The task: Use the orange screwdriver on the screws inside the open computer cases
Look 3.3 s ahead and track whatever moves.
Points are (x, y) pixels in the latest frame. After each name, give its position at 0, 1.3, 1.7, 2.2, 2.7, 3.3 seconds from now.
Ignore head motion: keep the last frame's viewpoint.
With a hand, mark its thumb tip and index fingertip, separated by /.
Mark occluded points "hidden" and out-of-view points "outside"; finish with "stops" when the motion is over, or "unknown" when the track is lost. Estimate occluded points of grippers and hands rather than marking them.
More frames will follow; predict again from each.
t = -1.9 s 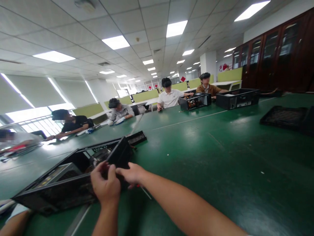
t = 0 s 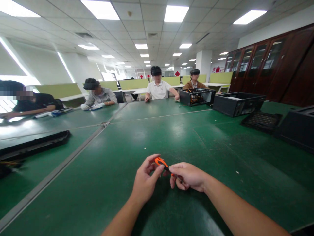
orange and black screwdriver: (165, 166) (147, 165) (144, 164) (147, 167) (147, 173) (146, 178)
left hand: (163, 166)/(160, 157) (151, 160)/(159, 163) (146, 158)/(155, 161) (154, 162)/(159, 163) (168, 173)/(167, 175) (170, 175)/(170, 172)
right hand: (168, 168)/(165, 177) (168, 167)/(169, 172) (170, 163)/(171, 172) (167, 170)/(170, 175) (168, 173)/(171, 176) (167, 174)/(170, 176)

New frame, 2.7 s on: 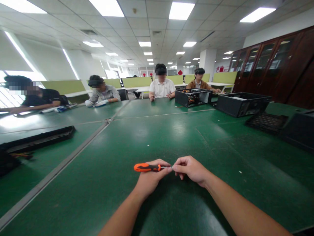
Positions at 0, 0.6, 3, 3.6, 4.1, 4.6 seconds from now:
orange and black screwdriver: (151, 168) (150, 173) outside (269, 170) (251, 164) (247, 170)
black computer case with red card and yellow-labelled power supply: (299, 131) (299, 131) (231, 171) (160, 171) (167, 168) (167, 168)
black CPU cooler fan with green logo: hidden hidden (220, 144) (169, 148) (170, 151) (154, 165)
left hand: (171, 169)/(171, 170) (173, 170)/(173, 168) (173, 144)/(177, 141) (173, 144)/(168, 142) (175, 147)/(174, 153) (153, 186)/(162, 158)
right hand: (171, 168)/(174, 172) (171, 169)/(173, 172) (294, 178)/(290, 163) (247, 164)/(245, 150) (237, 165)/(238, 149) (235, 171)/(236, 151)

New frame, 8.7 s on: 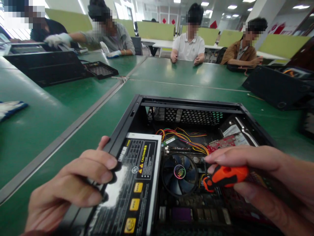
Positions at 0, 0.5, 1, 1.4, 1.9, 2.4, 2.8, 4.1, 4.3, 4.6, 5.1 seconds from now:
orange and black screwdriver: (223, 176) (204, 180) (174, 186) (169, 182) (172, 182) (189, 143) (175, 133) outside outside (293, 219) (132, 147)
black computer case with red card and yellow-labelled power supply: (184, 174) (184, 174) (184, 174) (184, 174) (184, 174) (184, 174) (184, 174) (222, 193) (224, 199) (210, 201) outside

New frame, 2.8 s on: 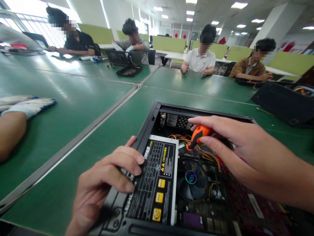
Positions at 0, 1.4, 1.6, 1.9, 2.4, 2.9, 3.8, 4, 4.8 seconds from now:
orange and black screwdriver: (197, 137) outside outside (309, 235) (151, 146) (231, 172) (215, 170) (205, 157) (206, 161)
black computer case with red card and yellow-labelled power supply: (197, 177) (237, 196) (240, 201) (227, 200) (62, 141) (36, 99) outside stops
left hand: (92, 216)/(130, 195) (236, 206)/(214, 195) (213, 191)/(207, 188) (203, 147)/(188, 148) (161, 127)/(152, 118) (92, 107)/(86, 90) (214, 163)/(208, 163) (201, 150)/(197, 146) (210, 161)/(203, 155)
right hand: (205, 138)/(188, 125) outside outside/(301, 188) outside/(277, 181) (140, 173)/(148, 128) (222, 178)/(212, 148) (225, 192)/(210, 177) (225, 177)/(215, 181) (226, 181)/(216, 178)

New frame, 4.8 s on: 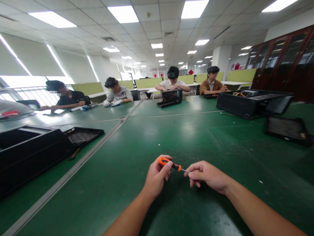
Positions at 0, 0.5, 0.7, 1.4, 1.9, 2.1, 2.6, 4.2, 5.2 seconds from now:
orange and black screwdriver: (171, 165) (172, 162) (172, 162) (172, 163) (172, 165) (173, 166) (174, 171) hidden (284, 163)
black computer case with white-labelled power supply: hidden hidden hidden hidden hidden hidden hidden (199, 168) (190, 160)
CPU cooler fan with teal blades: hidden hidden hidden hidden hidden hidden hidden (218, 138) (195, 134)
left hand: (171, 162)/(171, 160) (172, 162)/(172, 161) (172, 162)/(171, 160) (173, 163)/(172, 160) (171, 162)/(171, 159) (171, 162)/(171, 160) (175, 169)/(175, 166) (157, 138)/(156, 145) (180, 150)/(196, 121)
right hand: (187, 175)/(185, 177) (190, 159)/(195, 171) (189, 161)/(194, 173) (189, 162)/(194, 173) (188, 174)/(193, 185) (187, 177)/(187, 183) (189, 185)/(185, 183) unknown

